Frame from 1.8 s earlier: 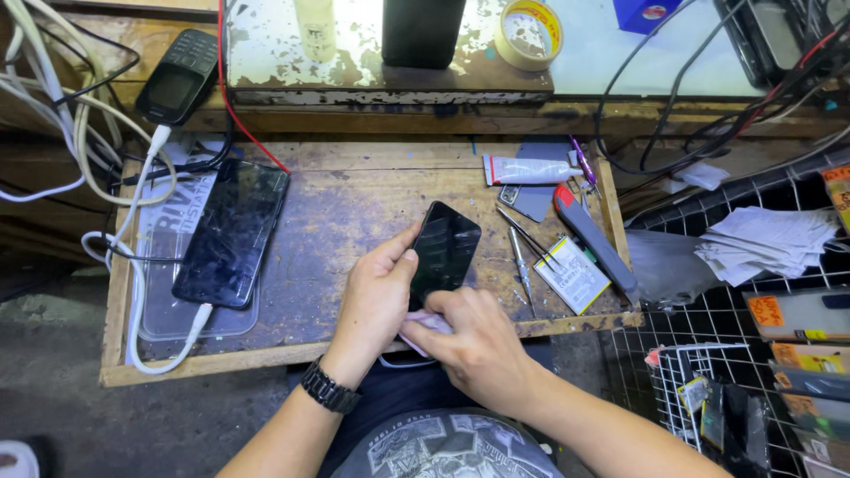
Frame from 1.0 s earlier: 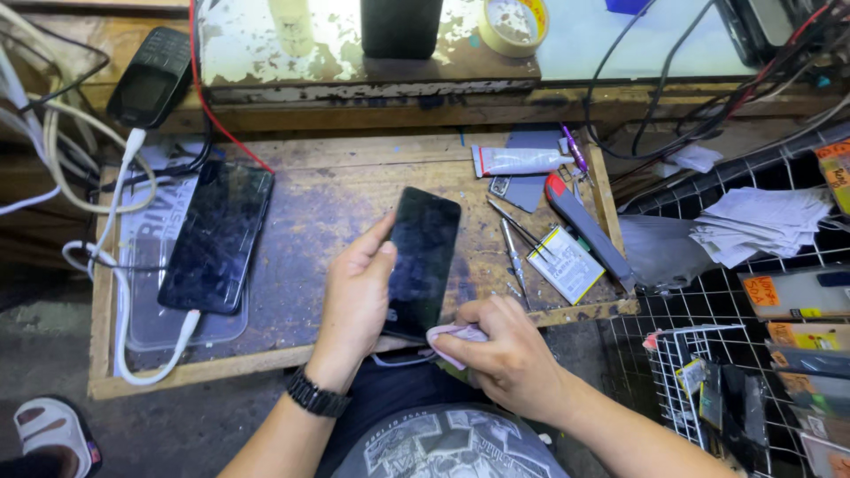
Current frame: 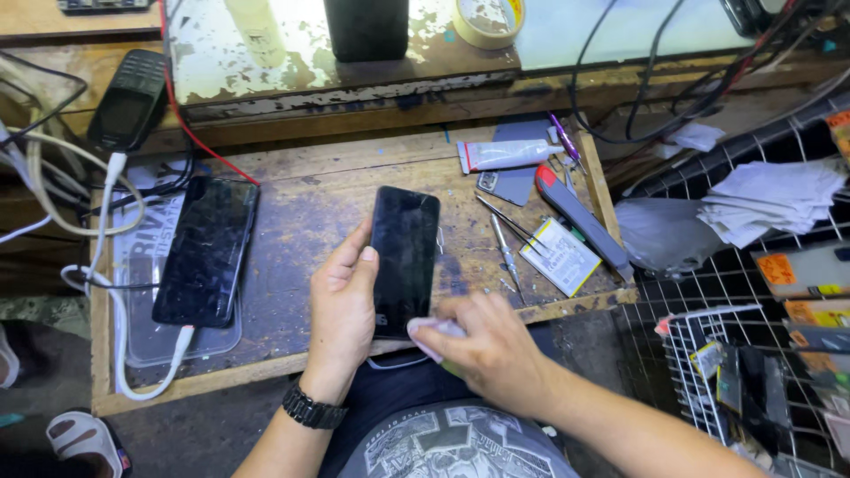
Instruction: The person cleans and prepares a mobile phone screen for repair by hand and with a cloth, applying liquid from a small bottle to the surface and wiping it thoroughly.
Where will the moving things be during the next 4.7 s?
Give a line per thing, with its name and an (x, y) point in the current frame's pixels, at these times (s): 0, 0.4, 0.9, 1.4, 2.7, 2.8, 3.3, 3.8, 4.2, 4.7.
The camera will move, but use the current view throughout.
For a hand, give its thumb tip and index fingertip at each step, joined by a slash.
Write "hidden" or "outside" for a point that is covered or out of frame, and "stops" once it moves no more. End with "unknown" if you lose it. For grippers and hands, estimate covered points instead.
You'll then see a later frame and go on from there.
black smartphone: (404, 263) (376, 256) (398, 261) (400, 260) (415, 271) (416, 268) (350, 259) (345, 268) (338, 270) (354, 269)
pink and green cloth: (436, 336) (447, 354) (440, 311) (442, 348) (466, 348) (467, 343) (444, 334) (424, 325) (417, 329) (424, 354)
left hand: (370, 251)/(372, 219) (346, 247)/(355, 219) (392, 260)/(396, 231) (391, 255)/(389, 230) (393, 275)/(402, 256) (393, 274)/(398, 256) (365, 283)/(335, 239) (317, 266)/(371, 238) (287, 274)/(359, 240) (292, 268)/(357, 233)
right hand: (433, 349)/(408, 325) (447, 370)/(427, 350) (442, 328)/(425, 293) (435, 361)/(422, 340) (492, 276)/(499, 232) (480, 307)/(486, 273) (453, 339)/(427, 303) (422, 348)/(395, 316) (427, 352)/(398, 326) (426, 356)/(395, 331)

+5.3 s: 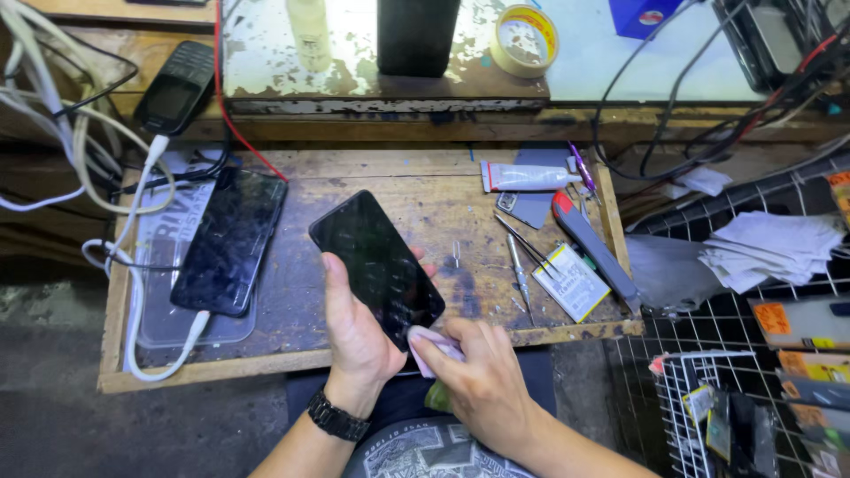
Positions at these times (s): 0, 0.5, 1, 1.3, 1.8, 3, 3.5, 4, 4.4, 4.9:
pink and green cloth: (433, 356) (427, 336) (433, 354) (435, 351) (423, 343) (432, 348) (425, 358) (427, 339) (427, 343) (434, 352)
left hand: (319, 257)/(392, 237) (310, 258)/(386, 233) (324, 252)/(397, 234) (324, 252)/(397, 233) (315, 255)/(388, 231) (311, 253)/(386, 227) (315, 252)/(391, 229) (320, 249)/(396, 231) (330, 246)/(408, 234) (334, 242)/(411, 235)
right hand: (436, 368)/(409, 331) (440, 356)/(411, 325) (434, 362)/(409, 330) (432, 357)/(410, 324) (436, 361)/(408, 328) (429, 354)/(403, 330) (434, 356)/(407, 327) (434, 348)/(408, 325) (442, 352)/(416, 328) (437, 355)/(407, 332)

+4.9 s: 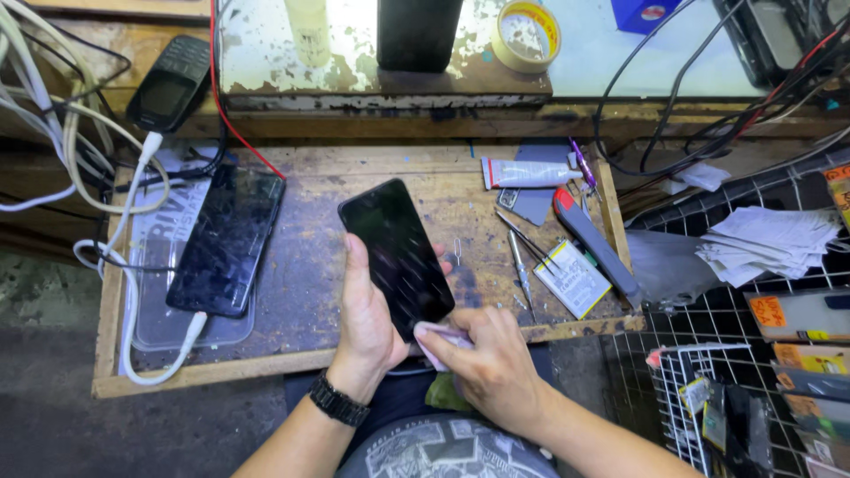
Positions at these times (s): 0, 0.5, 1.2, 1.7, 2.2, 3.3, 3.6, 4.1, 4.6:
pink and green cloth: (438, 349) (420, 341) (421, 348) (443, 344) (422, 346) (435, 354) (440, 353) (427, 339) (447, 365)
right hand: (441, 352)/(412, 329) (438, 356)/(411, 329) (440, 355)/(412, 332) (448, 355)/(415, 332) (442, 357)/(410, 331) (435, 360)/(406, 331) (443, 356)/(413, 327) (438, 359)/(411, 326) (455, 372)/(423, 345)

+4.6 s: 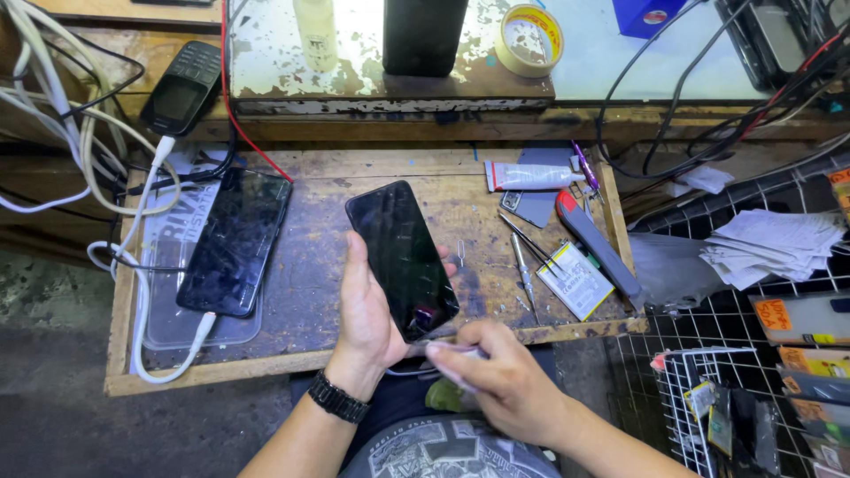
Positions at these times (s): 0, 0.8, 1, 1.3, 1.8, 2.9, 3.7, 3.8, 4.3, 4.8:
black smartphone: (402, 262) (379, 261) (380, 260) (385, 258) (373, 255) (431, 386) (436, 367) stops
pink and green cloth: (452, 368) (438, 328) (436, 342) (437, 346) (476, 361) (495, 355) (465, 324) (465, 328) (462, 336) (464, 315)
left hand: (344, 235)/(420, 230) (321, 260)/(389, 223) (322, 261)/(386, 224) (327, 258)/(391, 224) (315, 260)/(383, 217) (434, 365)/(431, 313) (436, 337)/(430, 308) stops
right hand: (460, 375)/(428, 347) (446, 352)/(419, 309) (438, 354)/(414, 316) (440, 356)/(416, 321) (489, 368)/(464, 315) (485, 336)/(467, 299) (470, 357)/(458, 311) (468, 354)/(460, 308) (464, 355)/(456, 307) (472, 345)/(463, 297)

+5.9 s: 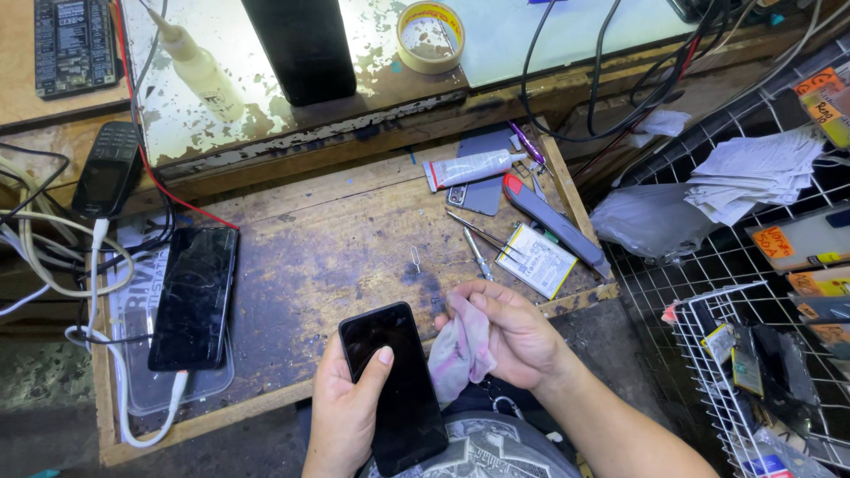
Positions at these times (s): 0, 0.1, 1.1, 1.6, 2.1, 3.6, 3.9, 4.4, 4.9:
black smartphone: (394, 389) (394, 391) (398, 383) (399, 386) (398, 384) (389, 386) (368, 372) stops
pink and green cloth: (460, 348) (459, 353) (437, 357) (433, 357) (434, 355) (435, 363) (453, 367) (454, 377) (454, 383)
left hand: (388, 352)/(383, 324) (388, 353)/(382, 324) (398, 353)/(392, 318) (398, 352)/(392, 318) (399, 352)/(391, 315) (389, 349)/(386, 320) (364, 335)/(360, 310) (363, 334)/(357, 307) (366, 326)/(366, 305)
right hand: (478, 300)/(456, 291) (476, 307)/(459, 289) (413, 322)/(427, 318) (409, 325)/(423, 321) (417, 316)/(429, 314) (407, 324)/(420, 320) (448, 335)/(456, 333) (471, 339)/(475, 340) (493, 381)/(479, 371)

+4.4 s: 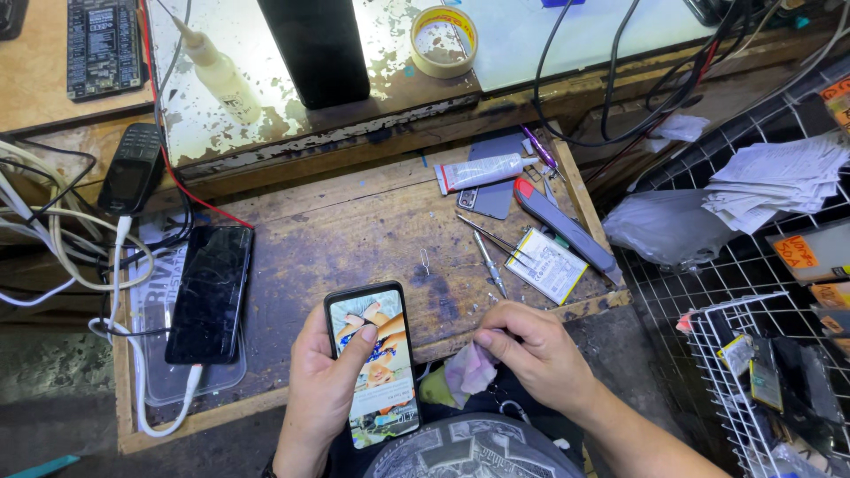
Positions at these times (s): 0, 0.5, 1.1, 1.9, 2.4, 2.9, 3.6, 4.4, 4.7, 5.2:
black smartphone: (373, 365) (378, 370) (345, 336) (363, 316) (349, 328) stops
pink and green cloth: (462, 376) (462, 381) (470, 380) (464, 369) (458, 366) (458, 368) (465, 388) (501, 360) (482, 352) (482, 342)
small plastic squeeze bottle with nozzle: (220, 77) (220, 77) (220, 77) (220, 77) (220, 77) (220, 77) (220, 77) (220, 77) (220, 77) (324, 166)
left hand: (374, 329)/(369, 302) (377, 322)/(378, 300) (361, 289)/(358, 283) (391, 331)/(336, 254) (381, 349)/(364, 296) (321, 402)/(305, 356) (450, 377)/(451, 376) (296, 163)/(282, 158) (276, 85)/(193, 43) (314, 193)/(296, 154)
right hand: (481, 338)/(484, 340) (501, 381)/(487, 371) (500, 356)/(488, 352) (473, 336)/(469, 332) (461, 333)/(457, 334) (462, 334)/(461, 331) (478, 382)/(474, 380) (556, 317)/(529, 294) (509, 309)/(486, 280) (497, 297)/(472, 263)

